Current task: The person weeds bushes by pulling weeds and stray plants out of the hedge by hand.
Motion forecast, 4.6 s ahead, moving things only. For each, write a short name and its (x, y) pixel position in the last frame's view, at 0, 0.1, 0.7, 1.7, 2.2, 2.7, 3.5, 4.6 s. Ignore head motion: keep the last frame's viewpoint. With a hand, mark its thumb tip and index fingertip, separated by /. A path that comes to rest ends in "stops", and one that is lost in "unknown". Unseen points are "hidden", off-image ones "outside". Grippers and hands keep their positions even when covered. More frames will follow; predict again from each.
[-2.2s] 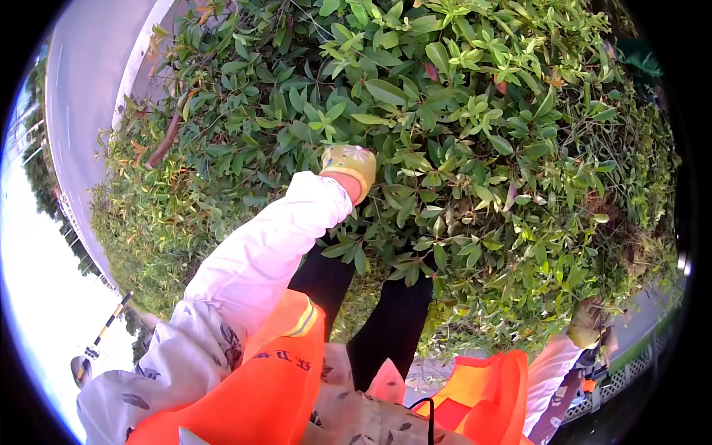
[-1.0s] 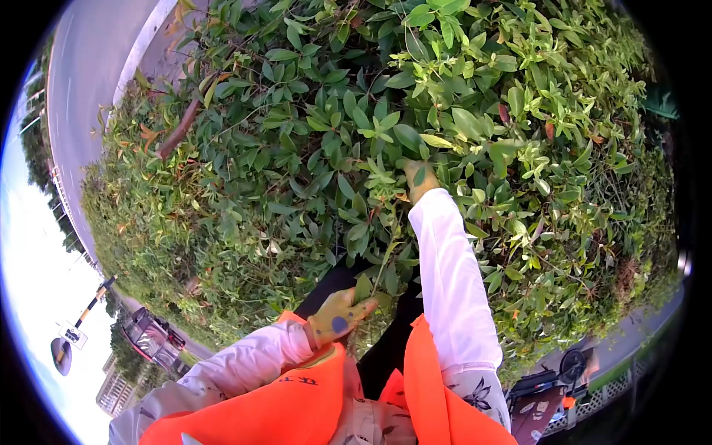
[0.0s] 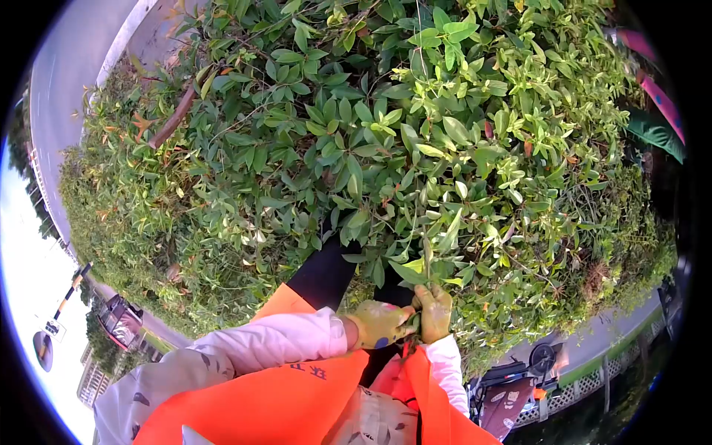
thin leafy weed stalk: (426, 273) (451, 273) (605, 319) hidden hidden hidden hidden hidden
bunch of weeds with brown roots: hidden hidden hidden (342, 211) (389, 139) (398, 120) (375, 185) (507, 281)
left hand: (409, 323)/(405, 315) (410, 302)/(407, 295) (380, 156)/(370, 150) (327, 212)/(337, 230) (397, 117)/(401, 122) (408, 111)/(412, 108) (372, 209)/(368, 222) (495, 348)/(491, 350)
right hand: (423, 290)/(420, 297) (447, 304)/(446, 312) (596, 317)/(594, 314) (568, 183)/(562, 170) (502, 151)/(488, 150) (519, 184)/(519, 172) (522, 178)/(519, 169) (535, 276)/(517, 261)

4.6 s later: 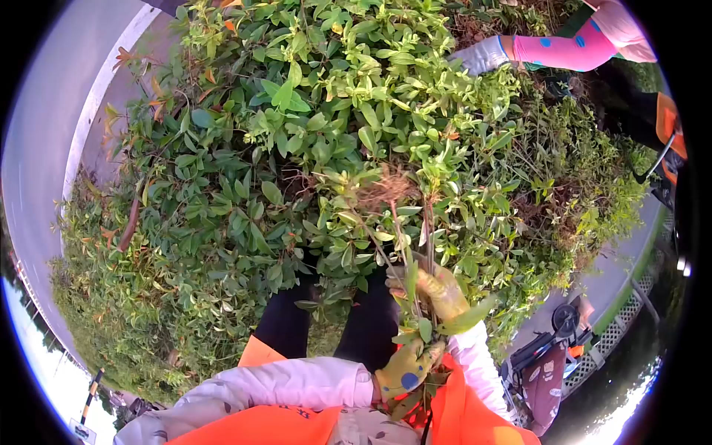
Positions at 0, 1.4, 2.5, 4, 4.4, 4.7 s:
bunch of weeds with brown roots: (412, 278) (482, 199) (576, 208) hidden hidden hidden
long reddish-stemmed weeds: hidden hidden hidden hidden (376, 163) (382, 192)
left hand: (436, 343)/(438, 346) (372, 205)/(366, 197) (401, 190)/(388, 195) (395, 88)/(399, 100) (369, 124)/(372, 131) (378, 159)/(382, 164)
right hand: (424, 266)/(408, 258) (464, 188)/(455, 190) (566, 230)/(570, 222) (518, 217)/(523, 201) (473, 112)/(466, 108) (380, 134)/(382, 137)

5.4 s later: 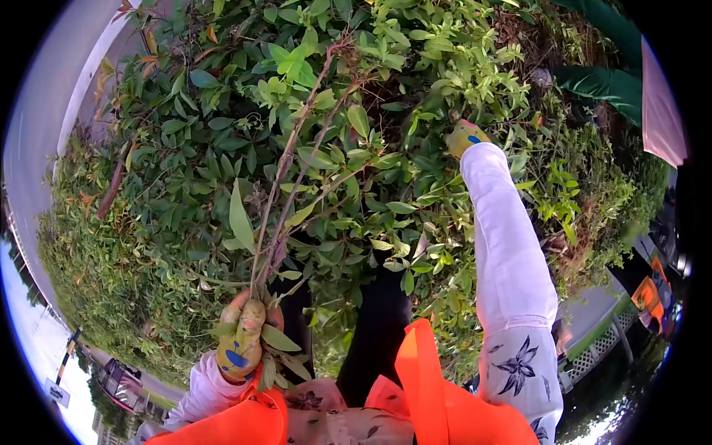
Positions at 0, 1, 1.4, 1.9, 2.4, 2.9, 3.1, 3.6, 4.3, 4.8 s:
long reddish-stemmed weeds: (278, 211) (414, 416) (598, 364) hidden hidden hidden hidden hidden hidden hidden
bushy light-green weed clump: hidden hidden hidden (425, 91) (425, 91) (386, 44) (385, 49) (356, 110) (498, 146) (610, 262)
left hand: (257, 299)/(271, 296) outside/(318, 439) (155, 419)/(173, 388) (224, 308)/(258, 285) (423, 87)/(409, 66) (428, 40)/(413, 23) (445, 54)/(441, 40) (382, 127)/(384, 150) (428, 199)/(405, 158) (439, 77)/(422, 57)
right hand: (452, 137)/(457, 135) (336, 412)/(348, 389) (588, 388)/(587, 379) (549, 308)/(545, 301) (484, 88)/(491, 75) (413, 60)/(410, 47) (405, 55)/(402, 50) (375, 146)/(372, 133) (507, 122)/(492, 115) (633, 291)/(621, 280)

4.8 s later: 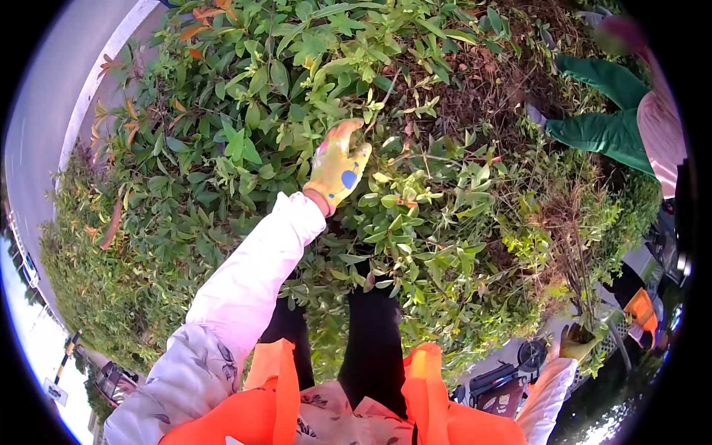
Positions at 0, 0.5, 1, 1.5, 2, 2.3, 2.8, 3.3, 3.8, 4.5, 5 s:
small weed with pale roots: hidden hidden hidden hidden (374, 136) (333, 114) (362, 96) (362, 96) (362, 96) hidden hidden
long slender green weed stem: hidden hidden hidden hidden hidden hidden hidden (383, 108) (364, 114) (490, 168) (461, 175)
left hand: (366, 145)/(354, 123) (352, 157)/(347, 154) (354, 159)/(346, 151) (371, 143)/(364, 137) (382, 138)/(381, 142) (328, 117)/(330, 116) (369, 145)/(364, 152) (371, 144)/(359, 146) (365, 130)/(353, 133) (479, 156)/(481, 147) (425, 135)/(416, 141)
right hand: (599, 330)/(587, 318) (412, 121)/(410, 111) (376, 215)/(373, 203) (360, 214)/(360, 203) (359, 214)/(360, 207) (359, 209)/(361, 203) (356, 206)/(356, 201) (357, 204)/(357, 200) (361, 199)/(363, 194) (359, 196)/(361, 185) (369, 193)/(371, 184)

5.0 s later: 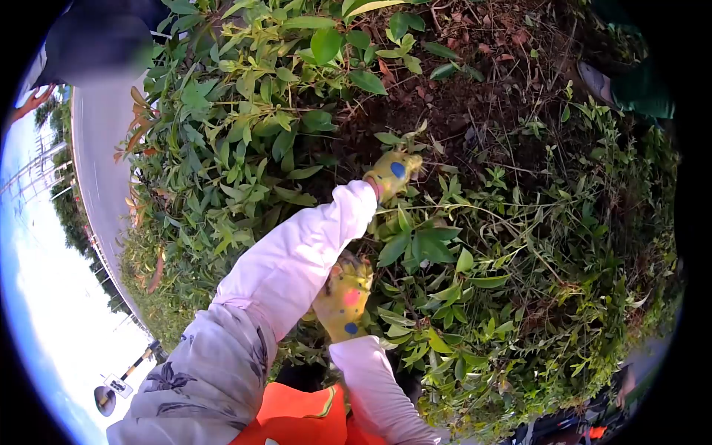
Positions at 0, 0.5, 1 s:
small green weed sprig: hidden (366, 97) (428, 129)
left hand: (425, 167)/(419, 176) (384, 108)/(382, 96) (416, 174)/(415, 170)

